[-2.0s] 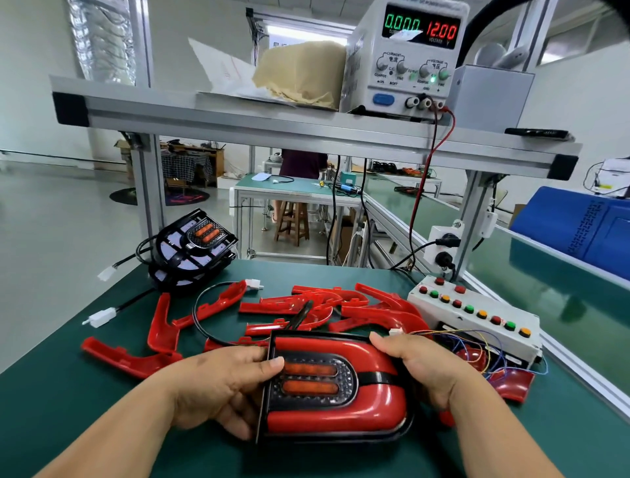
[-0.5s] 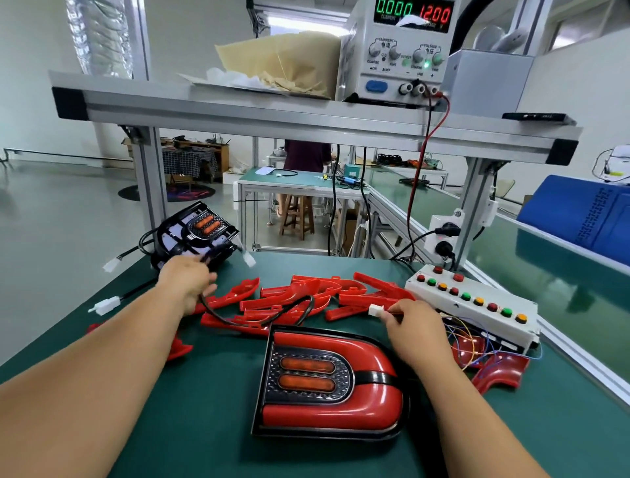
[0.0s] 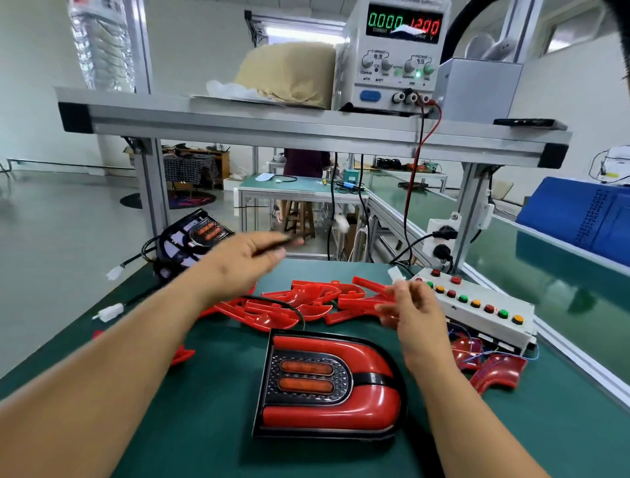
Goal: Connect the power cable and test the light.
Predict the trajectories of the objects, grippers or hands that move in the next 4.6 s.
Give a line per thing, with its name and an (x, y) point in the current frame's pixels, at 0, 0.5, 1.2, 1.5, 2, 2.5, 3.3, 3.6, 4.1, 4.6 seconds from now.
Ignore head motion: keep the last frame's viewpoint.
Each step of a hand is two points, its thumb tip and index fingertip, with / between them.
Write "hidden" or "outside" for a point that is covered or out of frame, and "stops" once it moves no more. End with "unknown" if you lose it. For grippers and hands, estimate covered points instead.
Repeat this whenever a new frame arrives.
black cable with white plug: (335, 229) (367, 283) (332, 295) (327, 290) (331, 296) (333, 303) (339, 300) (340, 302) (342, 305) (342, 308)
colored test wires with white connector: (396, 275) (375, 282) (357, 286) (351, 289) (347, 298) (344, 305) (352, 301) (352, 303) stops
left hand: (284, 250)/(305, 243) (307, 290)/(326, 287) (335, 288)/(320, 307) (319, 292)/(329, 277) (321, 287)/(323, 303) (330, 296)/(337, 301) (329, 293)/(332, 308) (332, 297)/(345, 298) (338, 300)/(338, 310) (337, 303)/(343, 310)
right hand: (398, 279)/(389, 288) (375, 284)/(366, 292) (360, 291)/(360, 301) (355, 294)/(354, 298) (351, 303)/(350, 303) (346, 309)/(346, 312) (362, 292)/(363, 307) (362, 292)/(365, 307) (357, 293)/(364, 311) (356, 295)/(362, 315)

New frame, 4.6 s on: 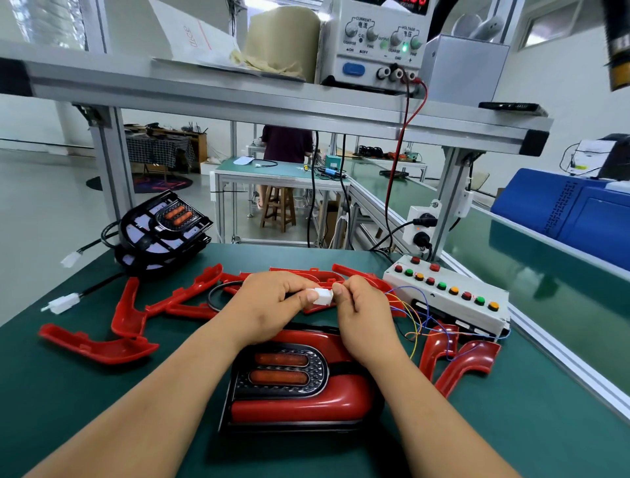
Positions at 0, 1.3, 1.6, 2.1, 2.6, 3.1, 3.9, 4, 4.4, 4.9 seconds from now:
red and black tail light: (300, 379) (297, 327) (299, 325) stops
black cable with white plug: (320, 297) (248, 266) stops
colored test wires with white connector: (330, 297) (365, 348) stops
left hand: (315, 291)/(321, 299) (254, 296)/(267, 301) stops
right hand: (335, 283)/(340, 304) (370, 279)/(391, 284) (361, 278)/(386, 279) (360, 280)/(388, 274) (375, 280)/(405, 274) (376, 282)/(410, 277) (370, 274)/(390, 269) (366, 275)/(387, 269) (361, 274)/(383, 274) (362, 276)/(385, 276)

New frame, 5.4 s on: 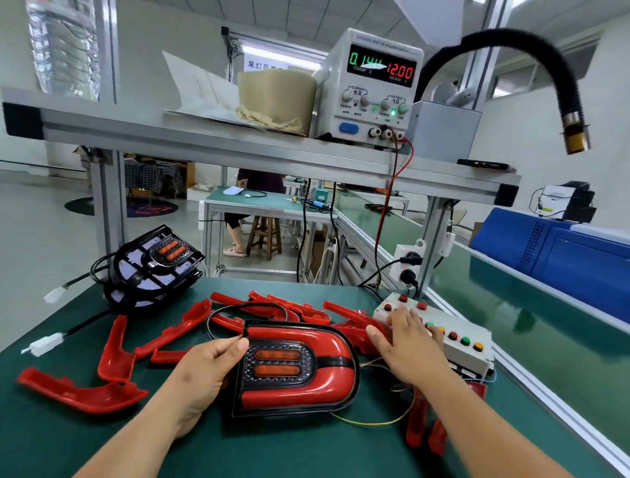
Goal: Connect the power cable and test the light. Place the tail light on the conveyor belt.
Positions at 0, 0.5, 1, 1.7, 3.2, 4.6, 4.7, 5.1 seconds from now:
red and black tail light: (297, 370) (297, 369) (297, 370) (297, 368) (274, 384) (295, 392) stops
black cable with white plug: (243, 305) (243, 305) (243, 305) (243, 305) (243, 305) (335, 327) (337, 327) (325, 308)
colored test wires with white connector: (379, 414) (379, 414) (379, 414) (379, 414) (348, 368) (351, 329) stops
left hand: (249, 338)/(264, 340) (249, 342)/(265, 344) (248, 341)/(265, 344) (248, 341)/(265, 343) (229, 349)/(246, 350) (345, 329)/(339, 330) (350, 331)/(339, 331) (343, 319)/(345, 286)
right hand: (370, 324)/(387, 319) (415, 340)/(449, 338) (415, 340)/(448, 338) (377, 323)/(402, 319) (344, 371)/(326, 353) (350, 325)/(345, 330) (350, 328)/(343, 329) (359, 323)/(355, 332)

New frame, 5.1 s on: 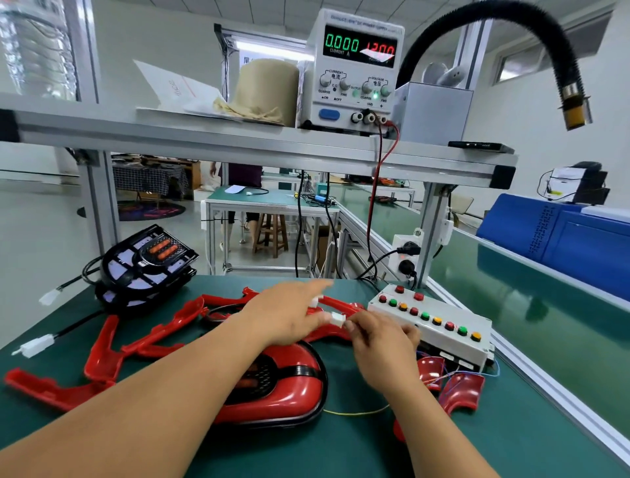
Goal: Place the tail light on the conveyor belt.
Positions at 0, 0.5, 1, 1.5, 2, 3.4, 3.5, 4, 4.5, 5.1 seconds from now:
red and black tail light: (271, 384) (248, 382) (269, 302) (215, 323) (199, 321) outside outside (587, 278) outside hidden
black cable with white plug: (315, 302) (98, 255) (74, 356) (155, 331) (267, 311) (535, 280) (553, 277) (574, 279) (597, 281) outside
colored test wires with white connector: (337, 319) (389, 349) stops
left hand: (331, 312)/(333, 279) (117, 254)/(109, 236) (53, 343)/(61, 350) (196, 309)/(215, 294) (158, 311)/(218, 290) (606, 300)/(609, 302) (604, 299)/(517, 270) (544, 261)/(521, 266) (605, 294)/(614, 291) outside
right hand: (348, 316)/(345, 325) (270, 352)/(285, 340) (301, 299)/(289, 297) (251, 318)/(244, 327) (274, 328)/(269, 318) outside outside (615, 301)/(606, 292) outside unknown

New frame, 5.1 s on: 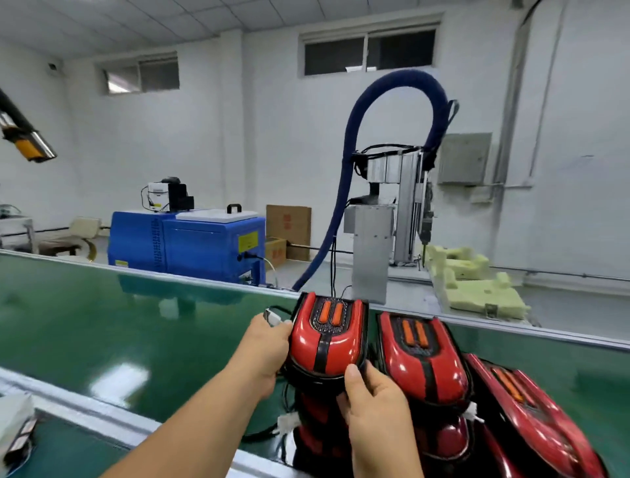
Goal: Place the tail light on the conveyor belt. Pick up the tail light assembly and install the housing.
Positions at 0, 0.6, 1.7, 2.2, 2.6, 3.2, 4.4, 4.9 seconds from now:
red and black tail light: (329, 337) (345, 347) (333, 345) hidden hidden hidden hidden hidden
black cable with white plug: (273, 317) (294, 330) hidden hidden hidden hidden hidden hidden
left hand: (292, 325)/(288, 329) (304, 326)/(286, 308) (211, 314)/(217, 308) outside unknown
right hand: (340, 367)/(330, 355) (339, 389)/(374, 374) (241, 360)/(262, 334) outside unknown

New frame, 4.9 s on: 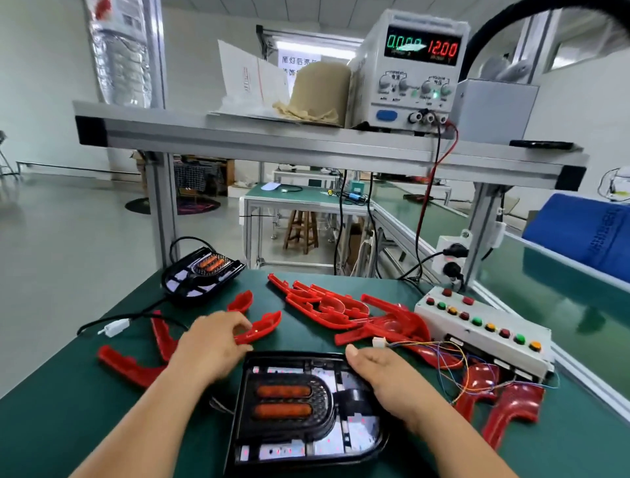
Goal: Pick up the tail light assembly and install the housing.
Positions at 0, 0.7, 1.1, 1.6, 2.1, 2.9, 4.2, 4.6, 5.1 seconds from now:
black tail light assembly: (305, 409) (310, 411) (310, 411) (305, 408) (305, 402) (313, 386) (315, 385) (323, 368) (323, 371)
curved red plastic housing: (256, 329) (332, 324) (326, 339) (304, 362) (313, 358) (317, 346) (320, 347) (330, 335) (325, 340)
left hand: (252, 336)/(254, 325) (311, 322)/(329, 291) (284, 337)/(297, 323) (273, 359)/(283, 359) (274, 353)/(288, 340) (275, 336)/(284, 319) (286, 330)/(286, 325) (283, 349)/(303, 345) (288, 354)/(311, 361)
right hand: (341, 345)/(349, 376) (356, 326)/(363, 281) (359, 326)/(349, 333) (341, 346)/(357, 365) (333, 362)/(335, 359) (347, 352)/(340, 344) (344, 351)/(343, 342) (353, 343)/(352, 334) (354, 341)/(349, 344)

